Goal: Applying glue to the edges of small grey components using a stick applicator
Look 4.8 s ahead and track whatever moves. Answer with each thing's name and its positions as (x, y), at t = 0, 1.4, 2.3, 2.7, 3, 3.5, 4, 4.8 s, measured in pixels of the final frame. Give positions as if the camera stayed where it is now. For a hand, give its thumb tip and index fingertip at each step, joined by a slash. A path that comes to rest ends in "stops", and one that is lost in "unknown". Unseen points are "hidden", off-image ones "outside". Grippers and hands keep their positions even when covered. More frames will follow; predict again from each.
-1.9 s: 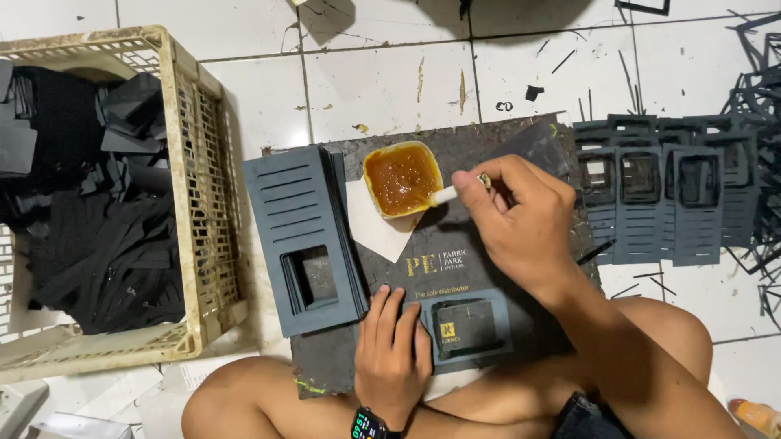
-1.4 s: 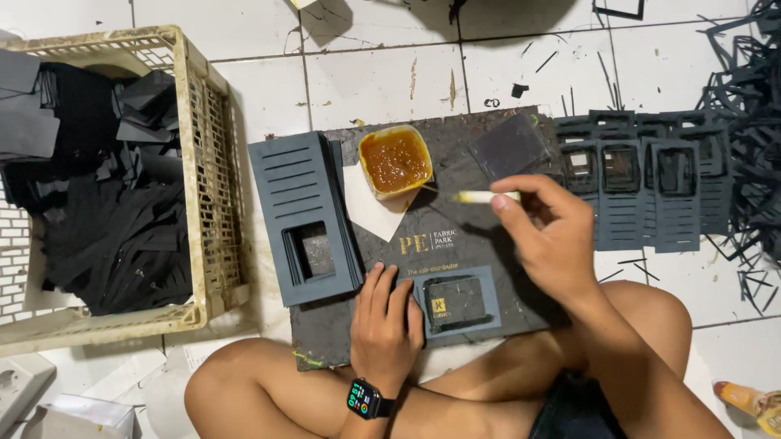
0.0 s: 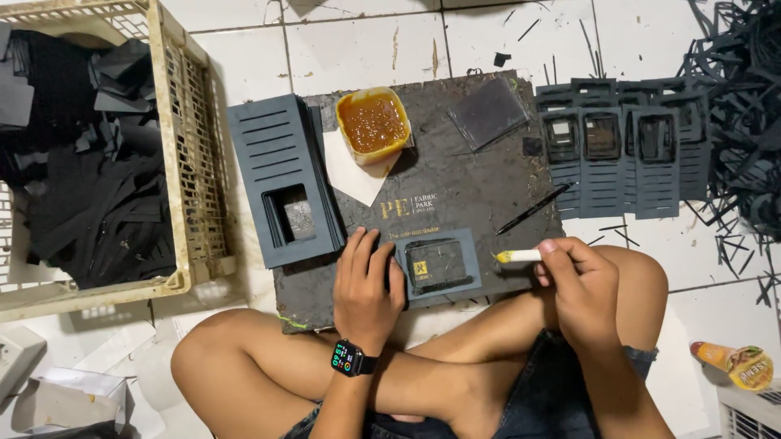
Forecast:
white glue applicator stick: (522, 256) (480, 240) (482, 273) (486, 285) (504, 262) (473, 238) (445, 242) (470, 244)
right hand: (546, 244)/(532, 258) (487, 234)/(486, 235) (485, 271)/(486, 270) (492, 283)/(490, 284) (525, 257)/(519, 260) (477, 235)/(478, 234) (446, 242)/(448, 240) (474, 241)/(476, 241)

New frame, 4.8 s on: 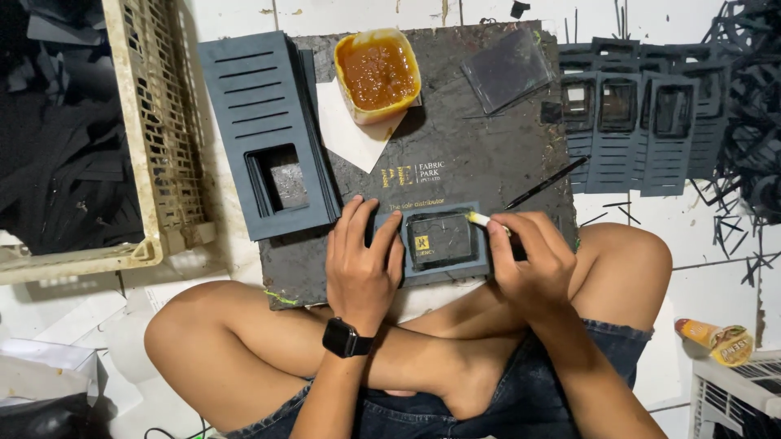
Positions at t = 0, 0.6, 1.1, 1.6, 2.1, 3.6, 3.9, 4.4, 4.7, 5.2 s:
white glue applicator stick: (487, 223) (498, 242) (493, 239) (504, 270) (565, 188) (552, 191) stops
clear plastic sheet: hidden hidden hidden hidden hidden (517, 55) (519, 55) (548, 194) (487, 312) (482, 370)
left hand: (394, 225)/(399, 213) (394, 225)/(400, 212) (394, 226)/(401, 212) (395, 225)/(405, 211) (392, 229)/(403, 206) (391, 227)/(388, 195) (393, 227)/(388, 194) (398, 243)/(397, 222) (471, 325)/(467, 274) (485, 366)/(475, 340)
right hand: (490, 219)/(492, 220) (508, 236)/(503, 242) (502, 236)/(499, 238) (508, 267)/(505, 270) (569, 203)/(577, 200) (486, 115)/(509, 68) (516, 85)/(512, 77) (617, 203)/(590, 189) (542, 317)/(520, 296) (514, 377)/(525, 374)

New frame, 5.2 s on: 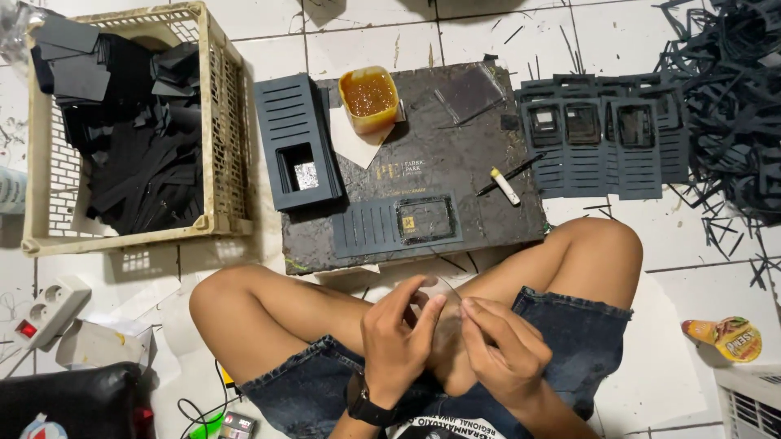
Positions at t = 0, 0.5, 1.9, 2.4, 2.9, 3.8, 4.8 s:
clear plastic sheet: (437, 305) (440, 319) (503, 245) (497, 241) (443, 230) (422, 222) (421, 224)
clear plastic sheet: hidden hidden (415, 277) (463, 104) stops
left hand: (439, 302)/(429, 279) (427, 318)/(432, 328) (407, 274)/(414, 290) (450, 112)/(444, 129) (409, 266)/(420, 267) (397, 250)/(394, 252) (397, 250)/(393, 259)
right hand: (466, 316)/(469, 305) (436, 360)/(446, 334) (553, 259)/(540, 253) (518, 269)/(515, 253) (478, 266)/(471, 246) (452, 249)/(457, 230) (451, 244)/(456, 242)

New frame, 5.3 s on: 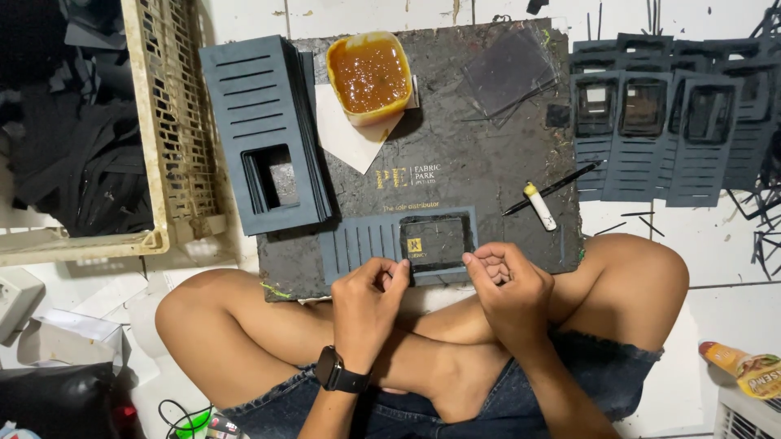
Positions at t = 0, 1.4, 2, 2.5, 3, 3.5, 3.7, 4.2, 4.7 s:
grey slotted panel with window: (399, 246) (399, 246) (399, 246) (399, 246) (399, 246) (399, 246) (399, 246) (399, 246) (401, 228)
clear plastic sheet: (436, 243) (437, 234) (437, 234) (437, 234) (437, 234) (437, 234) (437, 234) (437, 234) (451, 221)
left hand: (403, 267)/(397, 278) (404, 268)/(389, 273) (399, 217)/(379, 215) (401, 213)/(379, 214) (400, 215)/(376, 215) (400, 209)/(382, 210) (436, 199)/(417, 190) (442, 185)/(441, 169) (449, 179)/(440, 169)
right hand: (470, 259)/(480, 259) (478, 284)/(463, 260) (417, 252)/(403, 233) (421, 283)/(398, 267) (427, 242)/(410, 222) (480, 230)/(463, 212) (478, 228)/(460, 211) (471, 271)/(459, 245) (481, 297)/(466, 285)

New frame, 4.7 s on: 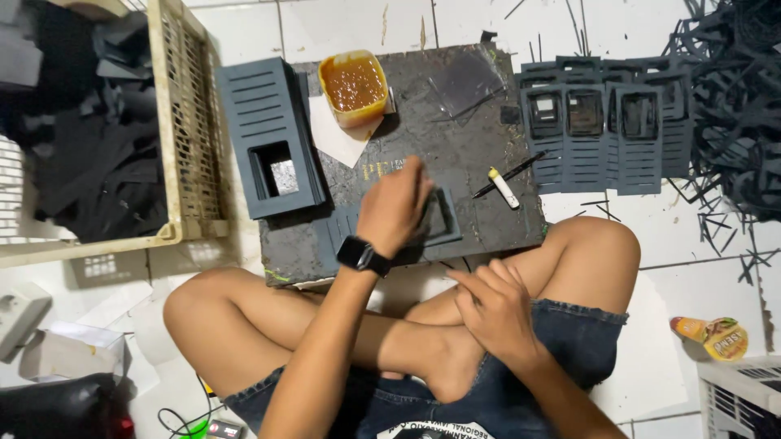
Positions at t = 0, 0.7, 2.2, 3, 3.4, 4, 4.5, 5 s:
white glue applicator stick: (503, 188) (503, 188) (503, 188) (503, 188) (503, 188) (494, 171) (470, 227) (478, 229)
grey slotted panel with window: (388, 227) (380, 228) (529, 275) (681, 120) stops
grey slotted panel with window: (266, 138) (266, 138) (266, 138) (266, 138) (266, 138) (266, 138) (233, 115) (221, 119)
clear plastic sheet: (430, 218) (406, 204) (530, 244) (688, 91) stops
left hand: (425, 184)/(418, 178) (377, 233)/(362, 191) (452, 293)/(465, 290) (409, 272)/(412, 280) (405, 267)/(401, 295) (280, 247)/(276, 238) (252, 193)/(242, 170) (229, 192)/(211, 173)
right hand: (460, 283)/(447, 274) (460, 317)/(448, 301) (567, 295)/(564, 274) (739, 171)/(741, 165) (536, 243)/(546, 216) (499, 189)/(517, 156) (473, 243)/(492, 210) (481, 248)/(497, 217)

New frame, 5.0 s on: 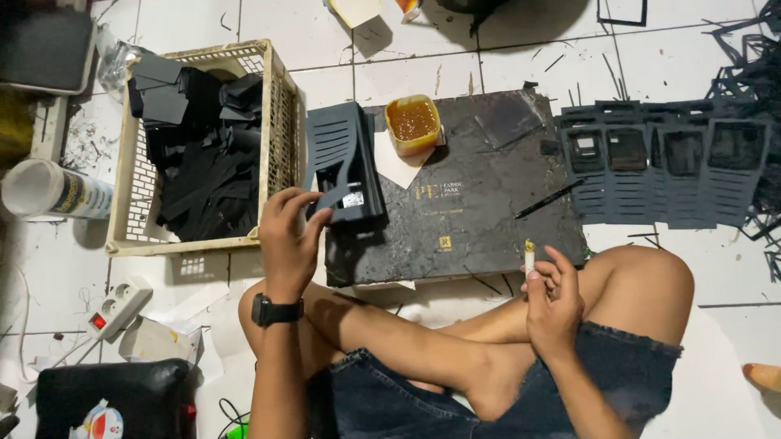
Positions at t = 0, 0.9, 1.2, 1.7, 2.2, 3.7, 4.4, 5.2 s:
white glue applicator stick: (530, 261) (532, 266) (523, 264) (492, 195) (432, 131) (533, 232) (495, 228) (493, 261)
grey slotted panel with window: (332, 159) (427, 243) (424, 242) (437, 246) stops
left hand: (329, 213)/(319, 198) (458, 243)/(457, 229) (437, 242)/(433, 212) (437, 242)/(437, 214) (437, 244)/(431, 218) (439, 236)/(440, 213) (468, 262)/(453, 217) (467, 262)/(451, 218)
right hand: (532, 278)/(547, 251) (537, 279)/(545, 260) (535, 271)/(529, 253) (500, 201)/(498, 185) (432, 130)/(434, 122) (548, 232)/(545, 228) (496, 230)/(491, 223) (494, 266)/(489, 261)

